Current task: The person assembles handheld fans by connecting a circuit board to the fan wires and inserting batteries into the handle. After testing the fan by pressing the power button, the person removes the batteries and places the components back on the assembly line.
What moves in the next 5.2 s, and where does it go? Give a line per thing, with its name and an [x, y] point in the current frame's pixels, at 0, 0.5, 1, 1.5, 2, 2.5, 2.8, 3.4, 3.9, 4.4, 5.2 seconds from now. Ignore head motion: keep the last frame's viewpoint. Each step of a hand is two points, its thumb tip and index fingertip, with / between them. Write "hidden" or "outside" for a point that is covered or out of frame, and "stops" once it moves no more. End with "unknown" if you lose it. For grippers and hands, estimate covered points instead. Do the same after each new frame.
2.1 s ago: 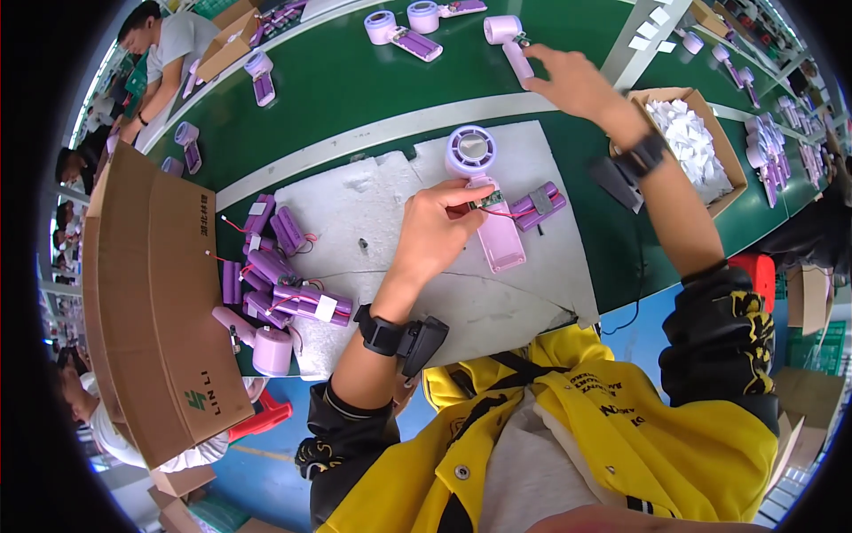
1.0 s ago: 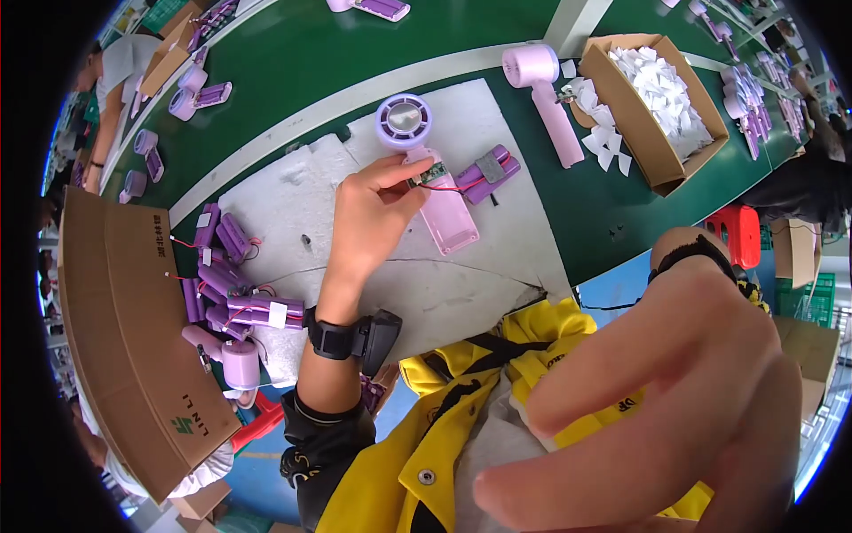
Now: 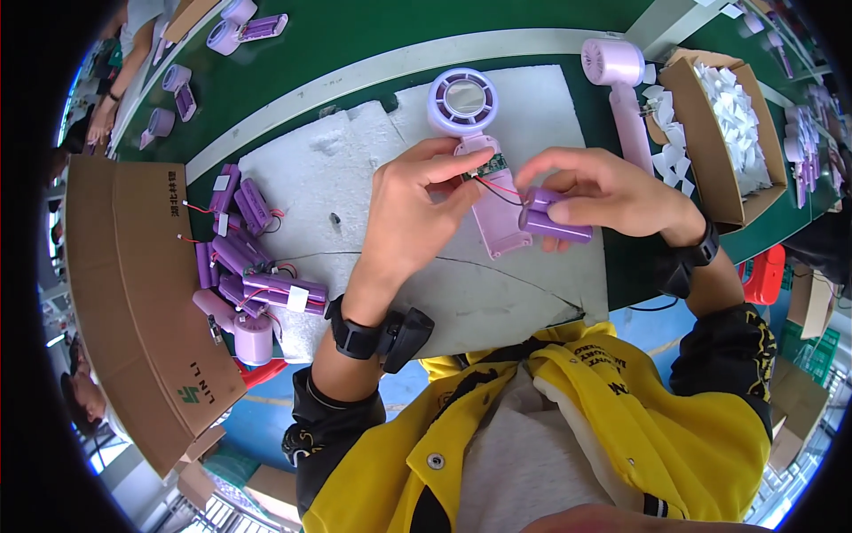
lilac handheld fan: [482, 155] [482, 155] [482, 155] [479, 153] [480, 152] [480, 155] [476, 155] [491, 171] [479, 185] outside outside
purple battery pack: [556, 216] [558, 215] [518, 226] [508, 223] [508, 216] [501, 216] [495, 217] [513, 244] [501, 254] [432, 18] [432, 18]
purple battery pack: [253, 205] [253, 205] [253, 205] [253, 205] [253, 205] [253, 205] [253, 205] [253, 205] [253, 205] [253, 205] [290, 194]
small green circuit board: [486, 167] [489, 169] [499, 166] [495, 169] [496, 167] [493, 171] [489, 167] [511, 182] [513, 185] hidden hidden
left hand: [472, 187]/[487, 152] [476, 190]/[487, 154] [475, 183]/[487, 152] [473, 186]/[492, 154] [469, 186]/[491, 154] [482, 195]/[500, 155] [489, 212]/[492, 155] [514, 220]/[518, 163] [517, 219]/[527, 162] [519, 170]/[515, 149] [569, 190]/[552, 183]
right hand: [550, 233]/[518, 190] [580, 273]/[518, 179] [538, 267]/[504, 192] [528, 266]/[506, 207] [523, 259]/[512, 220] [521, 253]/[524, 217] [514, 246]/[523, 208] [519, 202]/[528, 193] [545, 262]/[526, 203] [509, 125]/[485, 70] [330, 168]/[298, 177]

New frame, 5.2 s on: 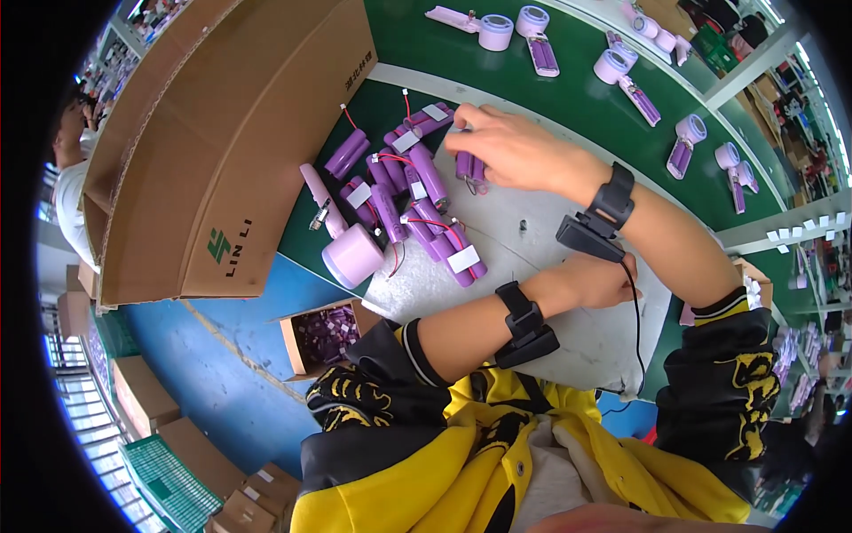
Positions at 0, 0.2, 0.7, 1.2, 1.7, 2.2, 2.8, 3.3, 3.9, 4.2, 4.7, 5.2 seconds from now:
lilac handheld fan: [477, 27] [477, 27] [477, 27] [477, 27] [477, 27] [546, 46] [636, 264] stops
purple battery pack: [470, 160] [502, 153] [669, 215] [663, 232] [582, 69] hidden hidden [681, 268] hidden hidden hidden hidden
small green circuit board: hidden hidden hidden hidden hidden hidden [601, 279] [598, 273] [594, 267] [592, 275] [594, 263] [589, 264]
left hand: [635, 296]/[622, 286] [633, 298]/[619, 290] [645, 224]/[642, 201] [638, 225]/[629, 226] [605, 167]/[597, 187] [628, 179]/[613, 196] [642, 194]/[637, 194] [613, 269]/[609, 236] [590, 288]/[597, 263] [583, 277]/[600, 269] [590, 281]/[605, 272] [605, 287]/[604, 279]
right hand: [491, 168]/[460, 152] [522, 171]/[502, 152] [648, 200]/[641, 184] [634, 246]/[640, 222] [581, 91]/[579, 79] [557, 67]/[566, 46] [636, 269]/[628, 221] [637, 256]/[650, 267] [618, 277]/[623, 280] [617, 277]/[621, 279] [616, 283]/[626, 287] [604, 296]/[618, 292]

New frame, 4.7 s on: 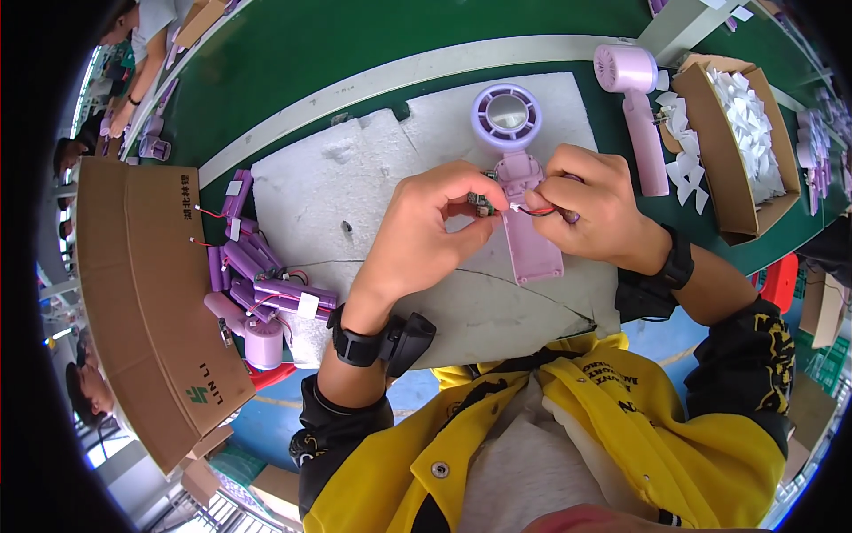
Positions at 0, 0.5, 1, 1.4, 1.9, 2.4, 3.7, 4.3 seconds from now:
small green circuit board: [483, 203] [477, 209] [475, 202] [481, 207] [487, 200] [500, 196] [526, 194] [529, 192]
left hand: [494, 225]/[503, 205] [514, 222]/[511, 211] [504, 225]/[506, 209] [496, 231]/[501, 207] [494, 230]/[493, 189] [490, 226]/[505, 184] [500, 220]/[511, 180] [498, 216]/[512, 187]
right hand: [536, 202]/[548, 202] [531, 225]/[542, 214] [521, 224]/[522, 212] [522, 222]/[519, 213] [525, 221]/[524, 215] [522, 227]/[524, 218] [526, 213]/[529, 178] [524, 209]/[530, 178]

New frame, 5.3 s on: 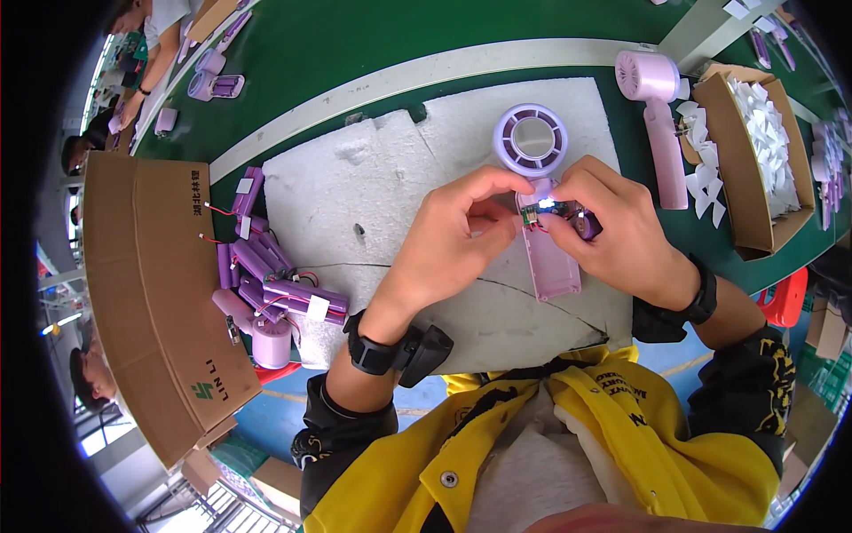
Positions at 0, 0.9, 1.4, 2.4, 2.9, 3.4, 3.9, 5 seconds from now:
purple battery pack: [584, 223] [596, 220] [571, 187] [568, 193] [573, 191] [569, 187] [574, 184] [574, 239]
small green circuit board: [543, 212] [546, 208] [507, 180] [514, 185] [521, 181] [510, 176] [515, 176] [512, 185]
left hand: [512, 225]/[529, 190] [516, 214]/[549, 192] [495, 202]/[513, 168] [502, 203]/[519, 172] [508, 197]/[527, 168] [499, 197]/[516, 165] [504, 195]/[520, 166] [508, 201]/[513, 168]
right hand: [551, 220]/[562, 200] [574, 245]/[559, 205] [576, 188]/[567, 169] [594, 205]/[598, 201] [593, 209]/[595, 202] [589, 196]/[592, 190] [720, 119]/[720, 112] [599, 299]/[527, 191]

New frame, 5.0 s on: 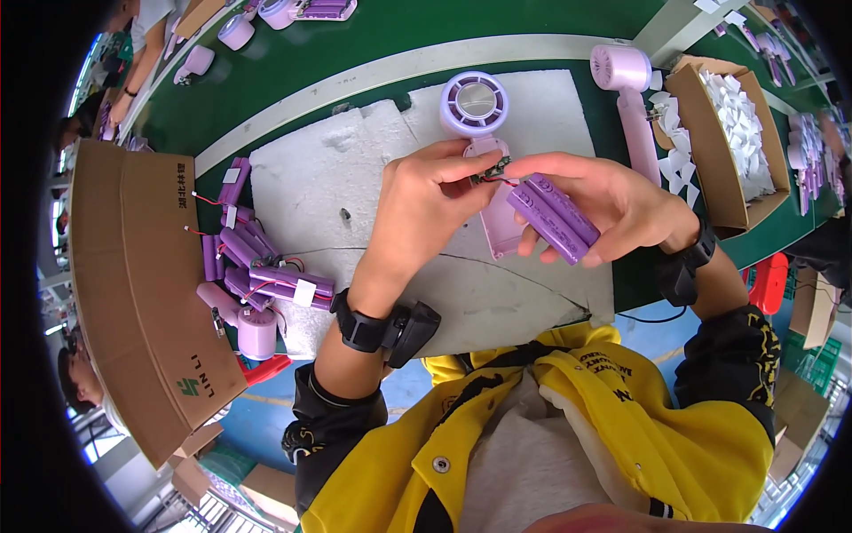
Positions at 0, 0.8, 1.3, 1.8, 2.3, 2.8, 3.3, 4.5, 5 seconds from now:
purple battery pack: [554, 217] [512, 224] [510, 223] [510, 217] [511, 214] [513, 211] [505, 213] [495, 207] [519, 225]
small green circuit board: [491, 171] [501, 171] [500, 170] [503, 167] [501, 165] [505, 162] [505, 159] [498, 158] [498, 176]
left hand: [487, 186]/[492, 154] [487, 186]/[499, 154] [482, 188]/[497, 154] [479, 185]/[501, 152] [484, 180]/[503, 149] [488, 180]/[508, 149] [490, 176]/[506, 148] [509, 206]/[505, 144] [509, 216]/[507, 159]
right hand: [581, 273]/[506, 173] [529, 258]/[503, 189] [527, 263]/[506, 209] [529, 257]/[509, 220] [533, 247]/[524, 221] [540, 246]/[544, 215] [533, 241]/[549, 215] [525, 236]/[522, 182] [519, 218]/[506, 179]

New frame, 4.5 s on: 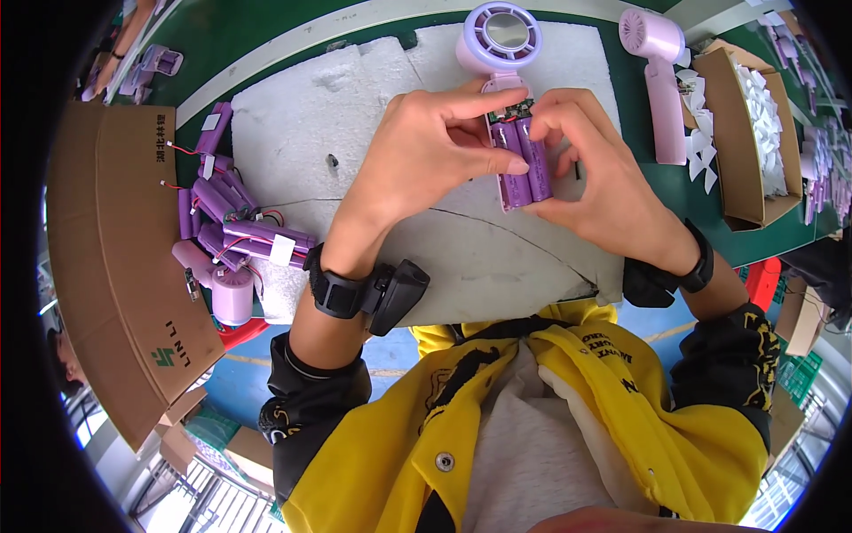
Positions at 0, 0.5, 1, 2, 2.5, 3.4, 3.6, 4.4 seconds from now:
lilac handheld fan: [660, 73] [660, 73] [660, 73] [661, 76] [596, 81] [559, 81] [554, 91] [517, 83]
lilac handheld fan: [507, 93] [550, 96] [494, 123] outside stops
purple battery pack: [520, 161] [568, 193] [511, 228] outside stops
small green circuit board: [511, 112] [508, 132] [518, 130] hidden hidden hidden hidden hidden
small green circuit board: hidden hidden hidden hidden hidden [592, 101] [554, 102] hidden
left hand: [519, 166]/[520, 97] [518, 177]/[520, 115] [526, 173]/[533, 110] [519, 105]/[514, 71] [565, 131]/[549, 82] [565, 131]/[553, 60] [551, 132]/[550, 71] [507, 134]/[500, 96]
right hand: [533, 201]/[537, 141] [528, 180]/[518, 136] [546, 187]/[537, 154] [655, 65]/[654, 19] [592, 60]/outside [560, 45]/[547, 5] [539, 13]/outside [276, 223]/[294, 207]

